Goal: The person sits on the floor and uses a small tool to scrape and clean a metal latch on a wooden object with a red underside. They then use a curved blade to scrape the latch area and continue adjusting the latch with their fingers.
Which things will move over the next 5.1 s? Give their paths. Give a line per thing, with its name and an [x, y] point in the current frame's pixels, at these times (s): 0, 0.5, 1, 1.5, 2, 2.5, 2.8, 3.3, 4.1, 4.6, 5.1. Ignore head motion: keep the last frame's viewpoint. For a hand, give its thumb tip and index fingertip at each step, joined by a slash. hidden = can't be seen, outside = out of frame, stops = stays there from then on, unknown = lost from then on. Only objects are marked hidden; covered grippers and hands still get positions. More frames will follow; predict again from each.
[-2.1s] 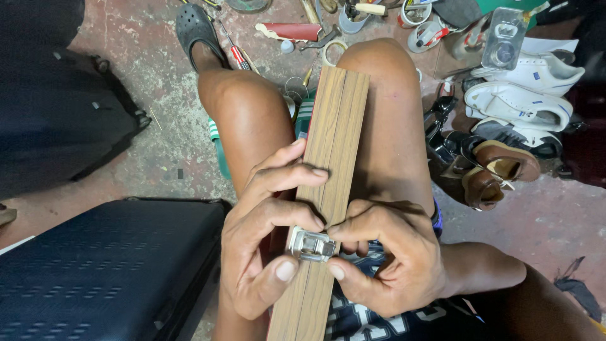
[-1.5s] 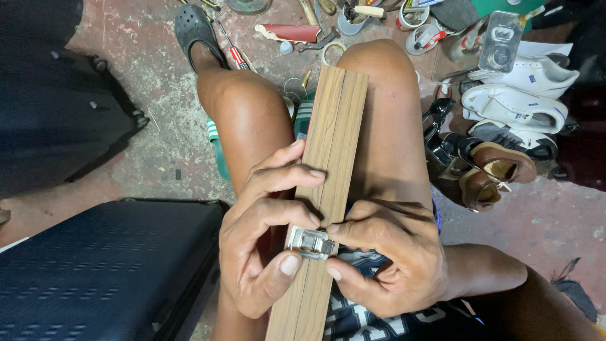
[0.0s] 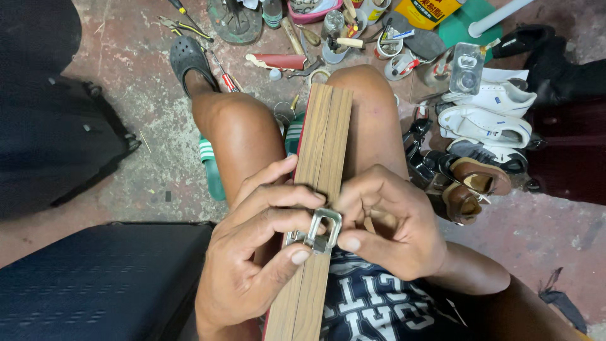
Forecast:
metal latch loop: [324, 230] [346, 231] [344, 245] [343, 249] [330, 255] [322, 263] [321, 260] [316, 258] [306, 262] [306, 260] [309, 258]
left hand: [314, 248]/[315, 223] [309, 243]/[317, 213] [323, 270]/[325, 223] [322, 269]/[325, 224] [305, 267]/[309, 234] [296, 270]/[302, 239] [298, 273]/[304, 238] [320, 274]/[314, 237] [307, 274]/[302, 233] [303, 270]/[299, 234] [297, 272]/[290, 234]
right hand: [345, 241]/[338, 210] [352, 251]/[349, 212] [350, 274]/[356, 237] [345, 279]/[347, 238] [341, 289]/[335, 239] [338, 282]/[336, 246] [339, 274]/[336, 253] [339, 269]/[325, 248] [309, 258]/[322, 240] [307, 280]/[323, 240] [315, 278]/[326, 238]

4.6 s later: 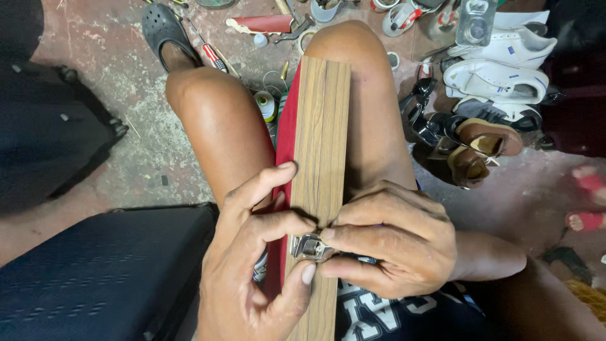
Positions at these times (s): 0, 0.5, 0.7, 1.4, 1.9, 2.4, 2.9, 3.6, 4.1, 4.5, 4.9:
wooden case with red side: [312, 199] [311, 200] [314, 198] [311, 200] [314, 199] [316, 198] [304, 197] [224, 163] [218, 163] [229, 166] [306, 197]
metal latch loop: [312, 247] [315, 245] [313, 243] [327, 243] [322, 243] [332, 242] [332, 245] hidden hidden hidden [326, 246]
left hand: [309, 256]/[301, 221] [303, 260]/[293, 222] [303, 254]/[294, 221] [326, 258]/[316, 222] [320, 244]/[310, 216] [317, 244]/[314, 218] [302, 249]/[297, 223] [237, 201]/[243, 185] [235, 203]/[240, 188] [241, 202]/[244, 183] [304, 262]/[301, 230]
right hand: [314, 266]/[328, 227] [322, 263]/[330, 225] [319, 265]/[327, 225] [332, 256]/[333, 221] [329, 258]/[325, 216] [342, 250]/[330, 224] [346, 240]/[331, 233] [289, 263]/[259, 225] [295, 260]/[273, 242] [296, 266]/[270, 246] [368, 258]/[338, 244]

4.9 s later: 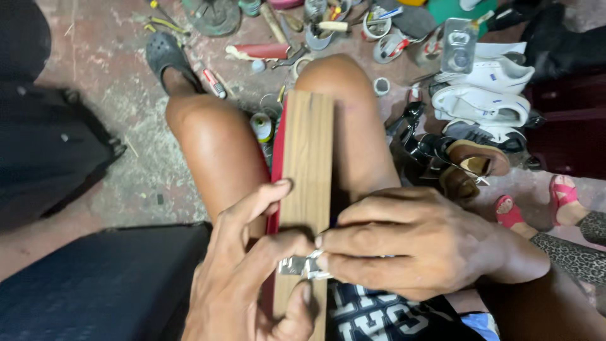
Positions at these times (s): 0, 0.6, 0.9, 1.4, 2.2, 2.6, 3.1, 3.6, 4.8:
wooden case with red side: [301, 216] [312, 216] [313, 214] [313, 214] [309, 214] [307, 215] [306, 217] [308, 216] [301, 217]
metal latch loop: [320, 265] [331, 262] [335, 257] [332, 257] [333, 258] [329, 259] [328, 261] [311, 264] [305, 258]
left hand: [299, 282]/[296, 249] [315, 277]/[317, 241] [318, 275]/[314, 232] [310, 281]/[311, 234] [315, 274]/[310, 237] [311, 275]/[310, 237] [315, 279]/[306, 243] [320, 279]/[309, 235] [295, 268]/[296, 239]
right hand: [362, 278]/[332, 263] [362, 277]/[348, 260] [363, 274]/[351, 258] [355, 271]/[349, 260] [365, 284]/[356, 255] [365, 283]/[350, 259] [362, 277]/[349, 250] [338, 282]/[318, 255] [321, 276]/[323, 245]

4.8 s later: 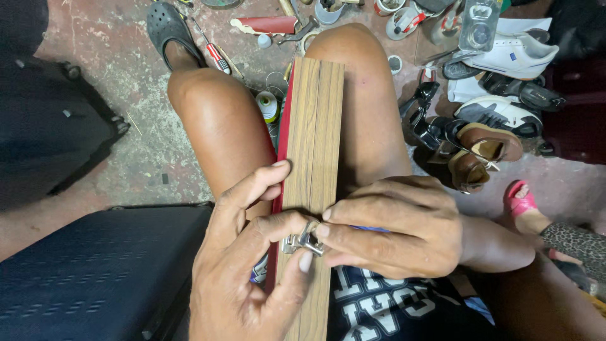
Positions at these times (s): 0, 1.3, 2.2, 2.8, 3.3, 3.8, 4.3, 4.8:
wooden case with red side: [307, 199] [294, 195] [292, 199] [305, 196] [309, 200] [303, 202] stops
metal latch loop: [310, 241] [297, 232] [325, 251] [328, 244] [335, 248] [329, 254] [321, 256] [323, 255]
left hand: [299, 250]/[301, 221] [312, 252]/[286, 238] [315, 285]/[261, 232] [305, 258]/[301, 211] [316, 262]/[318, 225] [304, 264]/[308, 231] [306, 260]/[301, 232] [312, 262]/[304, 234]
right hand: [325, 258]/[328, 227] [305, 229]/[313, 212] [344, 252]/[342, 241] [354, 243]/[353, 232] [355, 249]/[362, 239] [358, 264]/[350, 246] [354, 277]/[349, 259] [359, 278]/[353, 262]

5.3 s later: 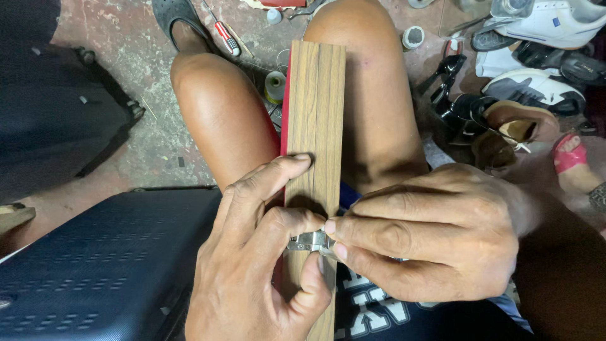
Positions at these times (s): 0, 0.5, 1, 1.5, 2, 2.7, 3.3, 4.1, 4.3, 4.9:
wooden case with red side: [312, 191] [317, 190] [322, 188] [322, 188] [314, 189] [307, 191] [310, 188] [289, 154] [293, 166] [305, 180]
metal latch loop: [329, 242] [322, 241] [311, 236] [317, 235] [312, 236] [302, 236] [306, 233] [301, 211] [313, 219] [322, 226]
left hand: [318, 248]/[312, 221] [330, 244]/[313, 220] [335, 249]/[320, 210] [329, 242]/[315, 203] [302, 239]/[301, 206] [291, 238]/[296, 211] [295, 231]/[301, 214] [293, 227]/[265, 194] [305, 226]/[262, 212] [307, 232]/[303, 211]
right hand: [355, 266]/[351, 246] [353, 265]/[346, 248] [350, 257]/[323, 242] [342, 257]/[336, 234] [339, 249]/[336, 231] [339, 235]/[320, 224] [366, 222]/[364, 201] [326, 212]/[332, 211] [337, 212]/[366, 201] [339, 226]/[355, 223]

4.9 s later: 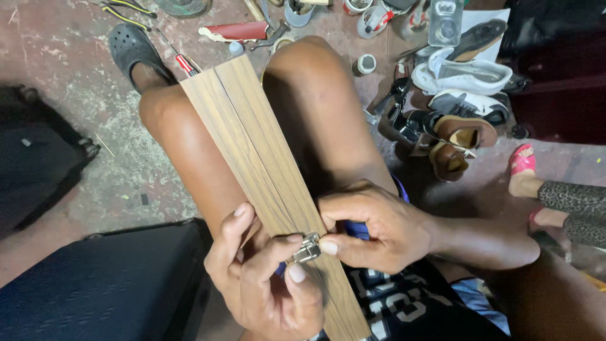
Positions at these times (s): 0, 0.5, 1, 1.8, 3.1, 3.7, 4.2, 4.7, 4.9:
wooden case with red side: [284, 204] [275, 207] [280, 202] [294, 194] [296, 196] [293, 195] [293, 195] [298, 192] [299, 191]
metal latch loop: [307, 248] [312, 257] [302, 249] [311, 236] [310, 238] [313, 242] [307, 237] [313, 239] [325, 239]
left hand: [293, 257]/[286, 235] [307, 258]/[292, 249] [301, 250]/[267, 241] [289, 250]/[277, 230] [290, 243]/[284, 236] [309, 251]/[278, 228] [290, 241]/[282, 231] [305, 245]/[281, 231] [334, 257]/[281, 228]
right hand: [324, 246]/[338, 240] [328, 256]/[345, 245] [326, 243]/[342, 241] [327, 241]/[330, 231] [331, 240]/[319, 229] [322, 237]/[328, 230] [325, 240]/[317, 228] [330, 237]/[319, 228] [335, 236]/[321, 226]

